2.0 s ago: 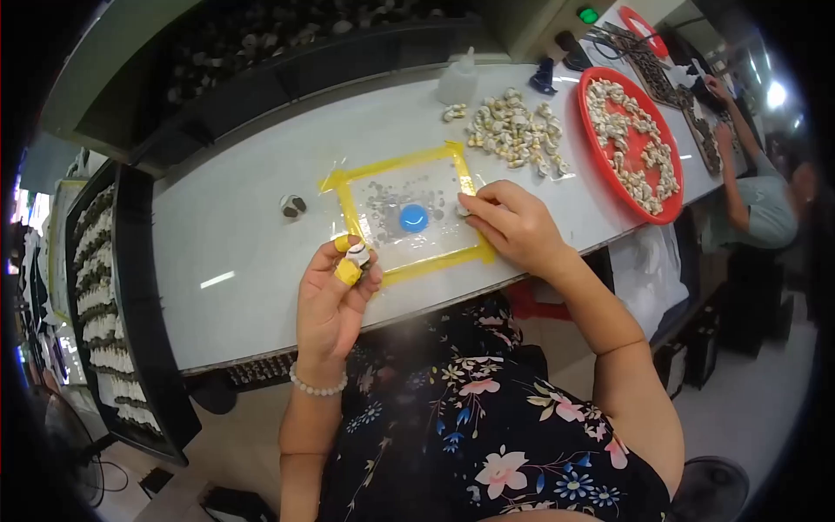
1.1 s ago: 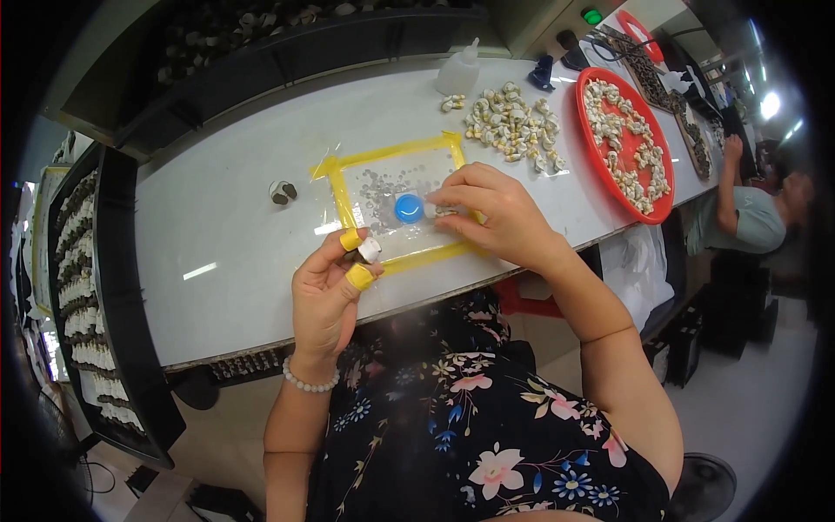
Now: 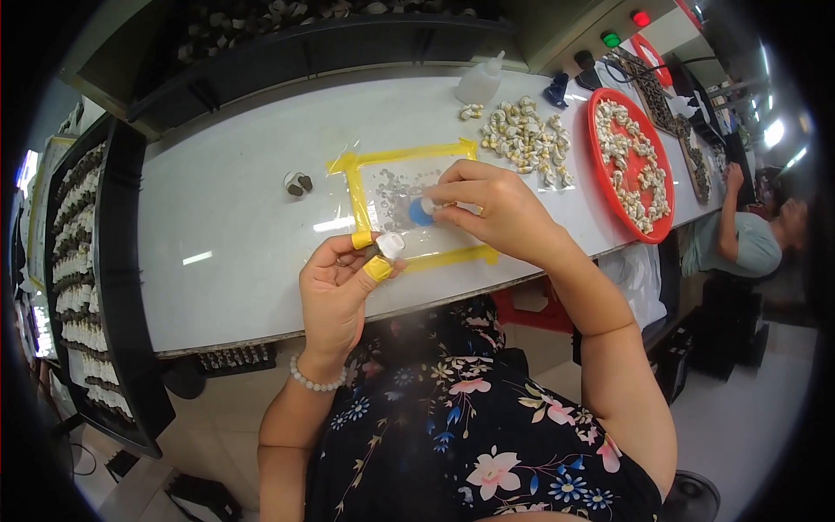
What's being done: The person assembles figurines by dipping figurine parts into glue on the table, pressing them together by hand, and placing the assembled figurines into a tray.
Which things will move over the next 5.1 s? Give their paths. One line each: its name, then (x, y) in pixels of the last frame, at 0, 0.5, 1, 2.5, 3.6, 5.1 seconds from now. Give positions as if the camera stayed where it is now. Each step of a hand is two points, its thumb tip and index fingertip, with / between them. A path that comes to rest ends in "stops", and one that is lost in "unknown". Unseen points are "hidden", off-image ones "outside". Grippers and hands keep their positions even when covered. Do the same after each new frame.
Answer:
white and brown figurine lower body: (386, 247) (395, 238) (398, 253) (94, 411) hidden hidden
white and gold figurine upper body: (432, 206) (429, 222) (417, 246) (90, 396) hidden hidden
white and brown figurine lower body: (298, 184) (298, 184) (298, 184) (298, 184) (298, 184) (387, 245)
white and gold figurine upper body: hidden hidden hidden hidden (511, 194) (434, 207)
left hand: (377, 262)/(371, 234) (385, 255)/(380, 229) (393, 262)/(391, 245) (99, 416)/(89, 410) (200, 343)/(173, 317) (379, 259)/(374, 233)
right hand: (444, 219)/(433, 199) (438, 237)/(423, 207) (430, 260)/(415, 231) (534, 168)/(536, 155) (514, 209)/(510, 185) (434, 216)/(428, 199)

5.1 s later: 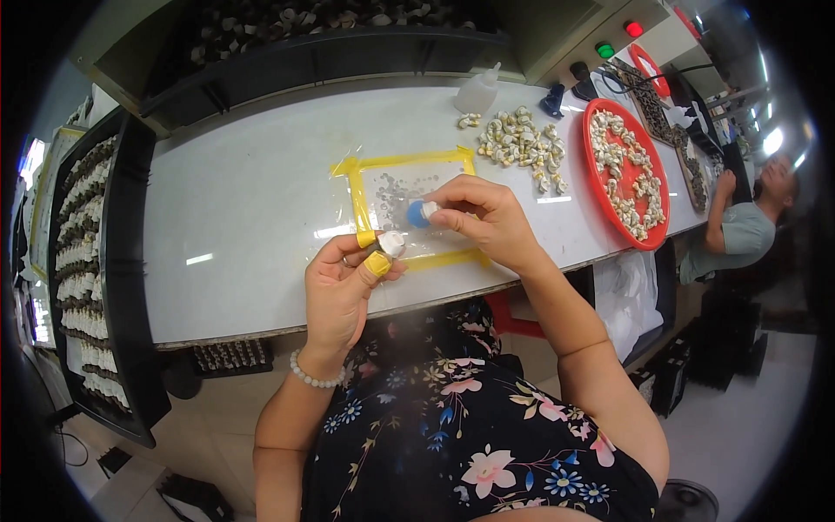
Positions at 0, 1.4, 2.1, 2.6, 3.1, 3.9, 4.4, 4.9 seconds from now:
white and brown figurine lower body: (388, 244) (152, 319) (129, 399) hidden hidden hidden hidden hidden
white and gold figurine upper body: (433, 210) (159, 295) (133, 382) hidden hidden hidden hidden hidden
left hand: (380, 258)/(375, 234) (157, 340)/(133, 322) (136, 405)/(126, 398) (139, 404)/(131, 391) (262, 275)/(252, 246) (322, 51)/(311, 16) (324, 47)/(320, 10) (322, 14)/outside
right hand: (434, 219)/(428, 203) (558, 185)/(555, 173) (549, 179)/(544, 164) (551, 186)/(548, 167) (512, 201)/(508, 183) (314, 38)/(326, 7) (313, 44)/(327, 8) (319, 4)/outside

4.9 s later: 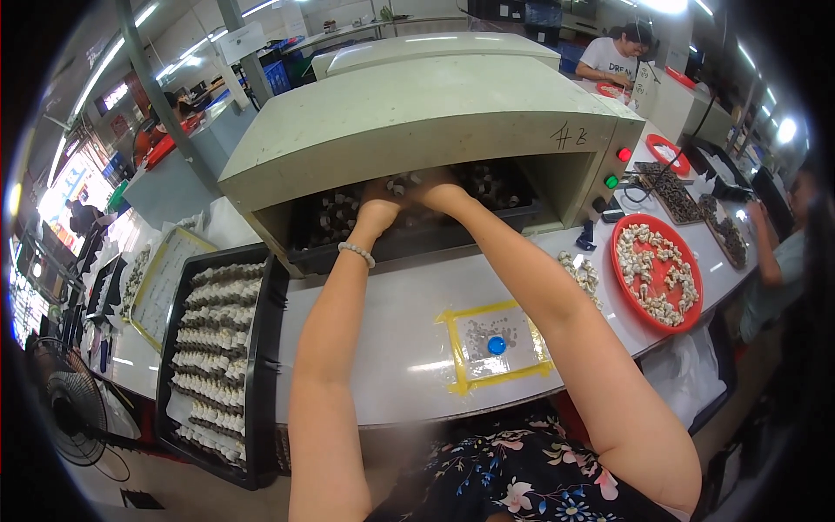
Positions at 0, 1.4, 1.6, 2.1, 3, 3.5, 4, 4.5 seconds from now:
white and gold figurine upper body: hidden (572, 315) (572, 315) (572, 315) (508, 343) (500, 344) (502, 341) (493, 355)
white and brown figurine lower body: hidden hidden hidden hidden (431, 369) (431, 375) (458, 366) (480, 367)
left hand: (412, 198)/(398, 172) (372, 332)/(359, 297) (373, 330)/(358, 303) (425, 360)/(435, 344) (426, 381)/(423, 355) (429, 383)/(429, 365) (462, 378)/(456, 353) (473, 376)/(473, 359)
right hand: (407, 187)/(414, 161) (404, 345)/(384, 307) (445, 329)/(426, 295) (589, 324)/(584, 310) (516, 351)/(508, 338) (508, 350)/(505, 342) (508, 349)/(501, 335) (500, 362)/(490, 348)

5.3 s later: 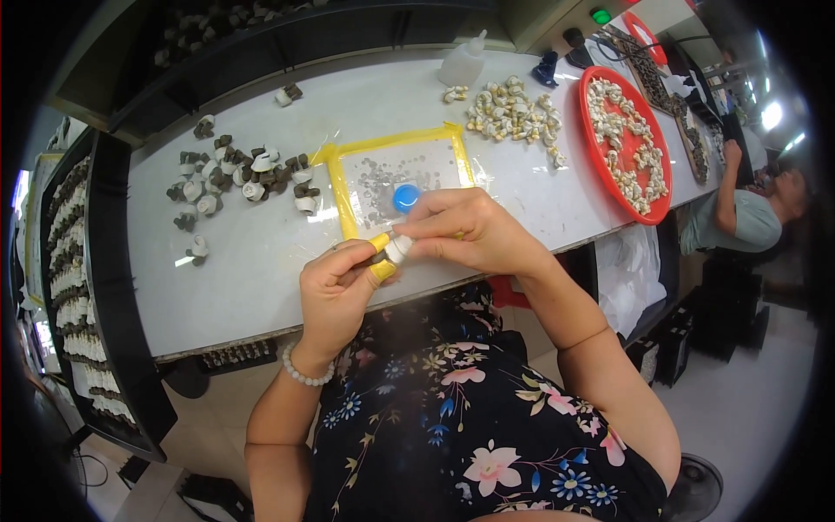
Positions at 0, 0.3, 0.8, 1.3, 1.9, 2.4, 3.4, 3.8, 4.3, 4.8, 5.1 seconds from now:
white and gold figurine upper body: (404, 243) (360, 248) (255, 257) stops
white and brown figurine lower body: (390, 253) (341, 262) (258, 278) stops
white and gold figurine upper body: hidden hidden (528, 166) (507, 173) (480, 175) (481, 181) (407, 196) (415, 192) (392, 218) (411, 238) (301, 266)
white and brown figurine lower body: (305, 198) (305, 198) (305, 198) (323, 217) (346, 241) (346, 236) (342, 225) (365, 226) (374, 229) (396, 249) (295, 287)
left hand: (381, 266)/(381, 244) (329, 282)/(324, 256) (282, 262)/(260, 232) (327, 230)/(323, 209) (358, 255)/(355, 218) (328, 243)/(341, 211) (339, 239)/(337, 209) (356, 241)/(355, 214) (368, 247)/(364, 219) (389, 266)/(381, 246) (300, 303)/(286, 294)
right hand: (418, 250)/(398, 228) (468, 209)/(461, 192) (516, 165)/(527, 159) (515, 186)/(506, 164) (487, 189)/(485, 168) (479, 197)/(479, 173) (428, 210)/(412, 199) (423, 203)/(413, 181) (405, 226)/(391, 201) (427, 224)/(411, 200) (479, 98)/(491, 63)

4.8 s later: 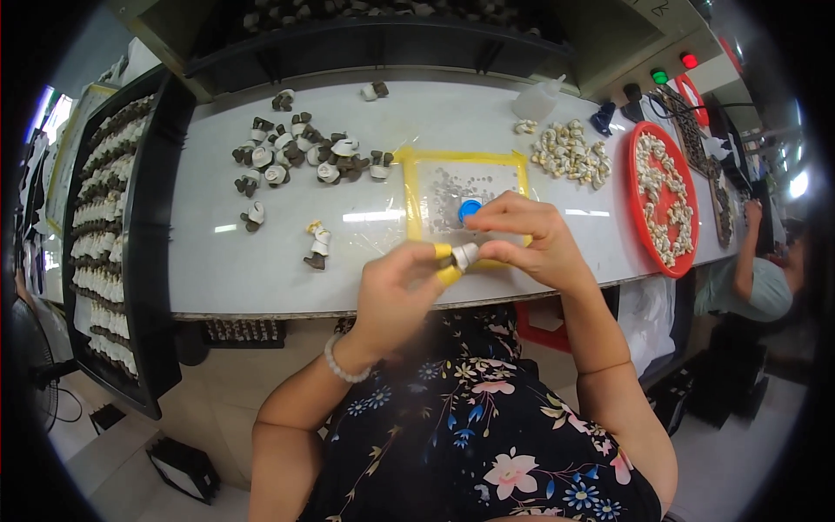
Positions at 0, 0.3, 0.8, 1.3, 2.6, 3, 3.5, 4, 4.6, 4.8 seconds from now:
white and gold figurine upper body: (472, 249) (359, 254) (342, 243) stops
white and brown figurine lower body: (457, 257) (349, 274) (331, 263) stops
translucent glue bottle: (536, 100) (536, 100) (554, 97) (538, 227) (549, 196) (488, 99) stops
white and gold figurine upper body: (526, 128) (526, 128) (526, 128) (526, 128) (526, 128) (519, 127) (513, 127) (525, 192) (516, 230) (517, 230)
white and brown figurine lower body: (380, 166) (380, 166) (380, 166) (380, 166) (380, 166) (380, 166) (380, 166) (370, 171) (434, 257) (438, 260)
left hand: (443, 272)/(438, 252) (344, 291)/(335, 280) (349, 270)/(315, 247) (342, 274)/(315, 245) (346, 278)/(309, 240) (349, 276)/(308, 239) (337, 208)/(341, 169) (354, 182)/(372, 156) (411, 258)/(423, 237) (414, 255)/(429, 230)
right hand: (487, 240)/(477, 215) (545, 134)/(560, 104) (540, 102)/(545, 87) (529, 245)/(534, 217) (525, 215)/(526, 186) (478, 109)/(489, 94) (517, 130)/(512, 107) (528, 201)/(530, 180) (520, 241)/(519, 221) (521, 241)/(520, 222)

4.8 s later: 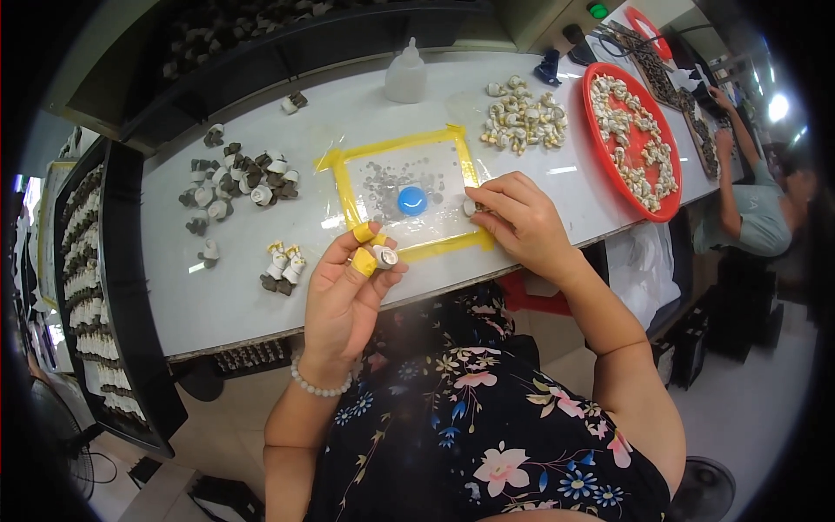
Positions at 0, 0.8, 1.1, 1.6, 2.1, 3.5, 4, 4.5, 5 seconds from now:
white and gold figurine upper body: (471, 206) (416, 199) (421, 194) (420, 196) (421, 191) (343, 278) (310, 270) (313, 267) hidden
white and brown figurine lower body: (384, 257) (388, 260) (390, 249) (396, 244) (395, 241) (338, 296) (304, 287) (302, 285) hidden
white and gold figurine upper body: hidden hidden hidden hidden hidden hidden (485, 169) (482, 193) (453, 227)
white and brown figurine lower body: (209, 253) (209, 253) (209, 253) (209, 253) (209, 253) (209, 253) (209, 253) (209, 254) (316, 267)
left hand: (360, 256)/(373, 227) (372, 270)/(371, 238) (385, 266)/(378, 228) (395, 266)/(381, 231) (395, 262)/(382, 231) (345, 314)/(336, 302) (307, 296)/(288, 291) (220, 269)/(195, 249) (303, 274)/(298, 245)
right hand: (479, 216)/(472, 197) (433, 212)/(420, 199) (432, 208)/(419, 186) (435, 207)/(419, 188) (433, 203)/(420, 183) (504, 166)/(504, 152) (496, 175)/(489, 152) (488, 202)/(477, 183) (461, 238)/(454, 221)

